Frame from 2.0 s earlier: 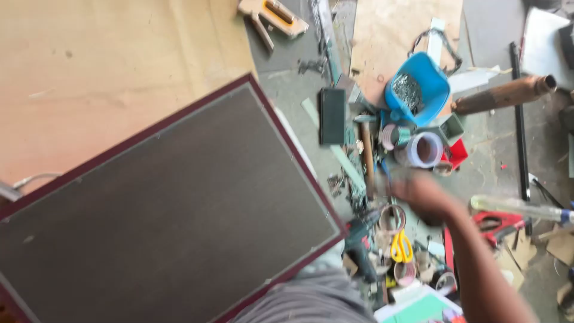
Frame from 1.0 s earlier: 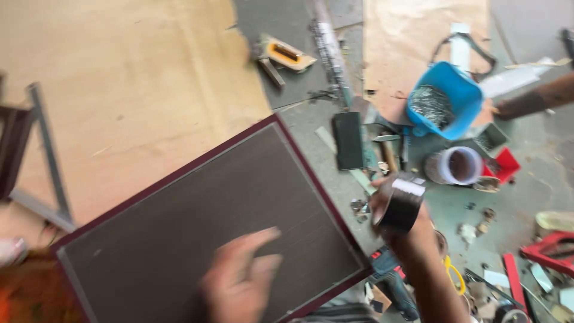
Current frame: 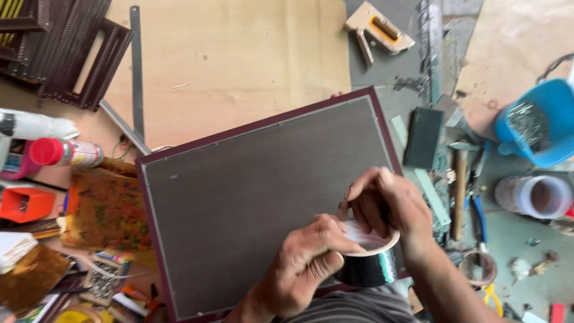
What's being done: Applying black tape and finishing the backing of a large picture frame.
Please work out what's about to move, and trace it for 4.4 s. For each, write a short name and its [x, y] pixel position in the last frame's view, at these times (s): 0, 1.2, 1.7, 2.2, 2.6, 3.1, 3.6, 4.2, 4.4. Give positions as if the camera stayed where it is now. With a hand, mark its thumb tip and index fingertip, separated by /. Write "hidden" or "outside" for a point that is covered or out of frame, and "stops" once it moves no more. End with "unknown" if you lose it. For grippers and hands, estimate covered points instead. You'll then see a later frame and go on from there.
roll of black tape: [368, 256] [342, 220] [329, 224] [333, 238] [337, 245] [324, 235] [307, 220] [340, 246] [341, 246]
left hand: [345, 253]/[357, 254] [308, 228]/[310, 216] [328, 244]/[322, 223] [323, 235]/[328, 232] [326, 269]/[332, 251] [300, 242]/[315, 242] [314, 243]/[309, 231] [334, 267]/[341, 244] [339, 270]/[346, 249]
right hand: [386, 172]/[348, 189] [377, 169]/[361, 194] [375, 176]/[363, 179] [336, 225]/[322, 196] [359, 208]/[321, 197] [311, 259]/[322, 205] [340, 226]/[317, 234] [354, 199]/[338, 227] [363, 201]/[348, 229]

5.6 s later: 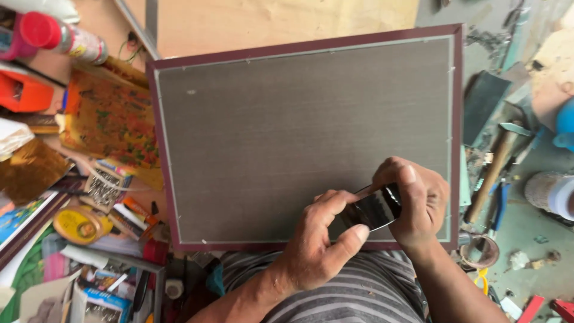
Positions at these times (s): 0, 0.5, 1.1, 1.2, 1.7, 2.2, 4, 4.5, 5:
roll of black tape: [372, 208] [366, 210] [370, 210] [366, 212] [333, 169] [333, 164] hidden hidden hidden
left hand: [360, 232]/[369, 208] [360, 234]/[358, 222] [349, 228]/[355, 218] [354, 237]/[358, 221] [350, 205]/[342, 188] [349, 190]/[353, 176] [118, 113]/[122, 114] [118, 110]/[123, 114] [126, 109]/[128, 113]
right hand: [408, 168]/[377, 191] [398, 170]/[377, 199] [395, 165]/[379, 195] [390, 169]/[377, 197] [377, 195]/[382, 174] [379, 176]/[378, 168] unknown

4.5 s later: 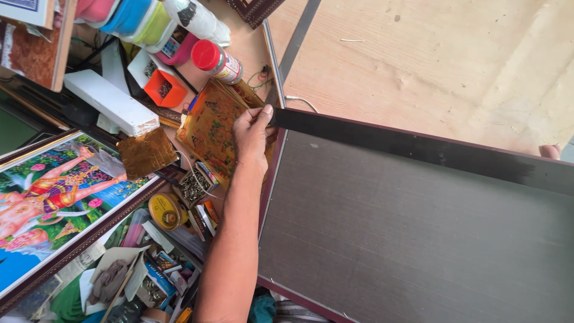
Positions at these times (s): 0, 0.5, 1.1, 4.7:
roll of black tape: hidden hidden outside [572, 107]
left hand: [269, 107]/[269, 110] [270, 105]/[269, 109] [277, 102]/[277, 107] [415, 75]/[407, 73]

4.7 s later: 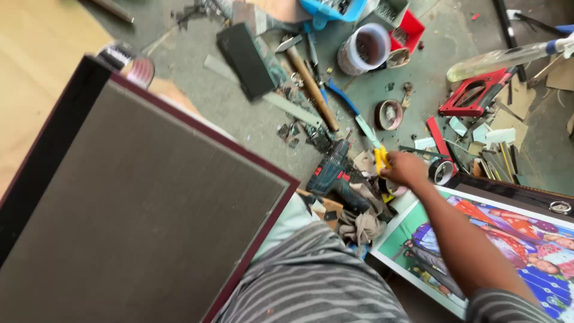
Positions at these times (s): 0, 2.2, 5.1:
yellow-handled scissors: [380, 160] [191, 202] [233, 123]
left hand: [12, 187]/[9, 191] outside outside
right hand: [382, 171]/[391, 161] [216, 217]/[208, 209] [239, 167]/[239, 154]

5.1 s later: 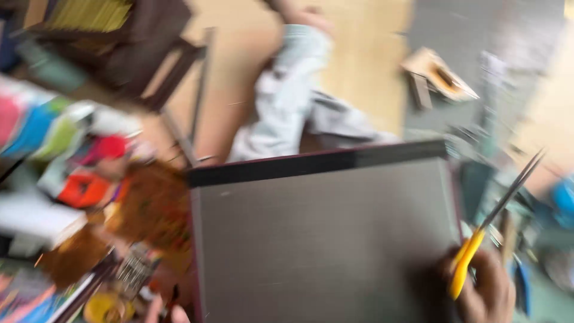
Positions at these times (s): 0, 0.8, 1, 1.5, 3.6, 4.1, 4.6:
roll of black tape: hidden [468, 126] [476, 126] [473, 72] [87, 281] [237, 205] [204, 207]
yellow-handled scissors: [480, 235] [460, 254] [445, 228] [443, 212] hidden hidden hidden
left hand: [178, 304]/[161, 298] [455, 134]/[446, 135] [460, 134]/[467, 130] [463, 85]/[466, 79] outside [246, 232]/[244, 227] [219, 229]/[216, 222]
right hand: [452, 265]/[456, 255] [464, 280]/[456, 260] [457, 250]/[448, 232] [450, 229]/[445, 218] unknown

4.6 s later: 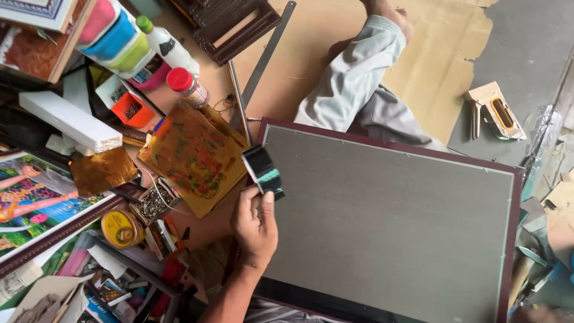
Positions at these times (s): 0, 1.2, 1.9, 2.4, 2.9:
roll of black tape: [262, 170] [398, 209] hidden hidden outside
left hand: [270, 196]/[268, 189] [386, 237]/[391, 221] [266, 145]/[263, 150] [271, 132]/[265, 138] [415, 107]/[409, 108]

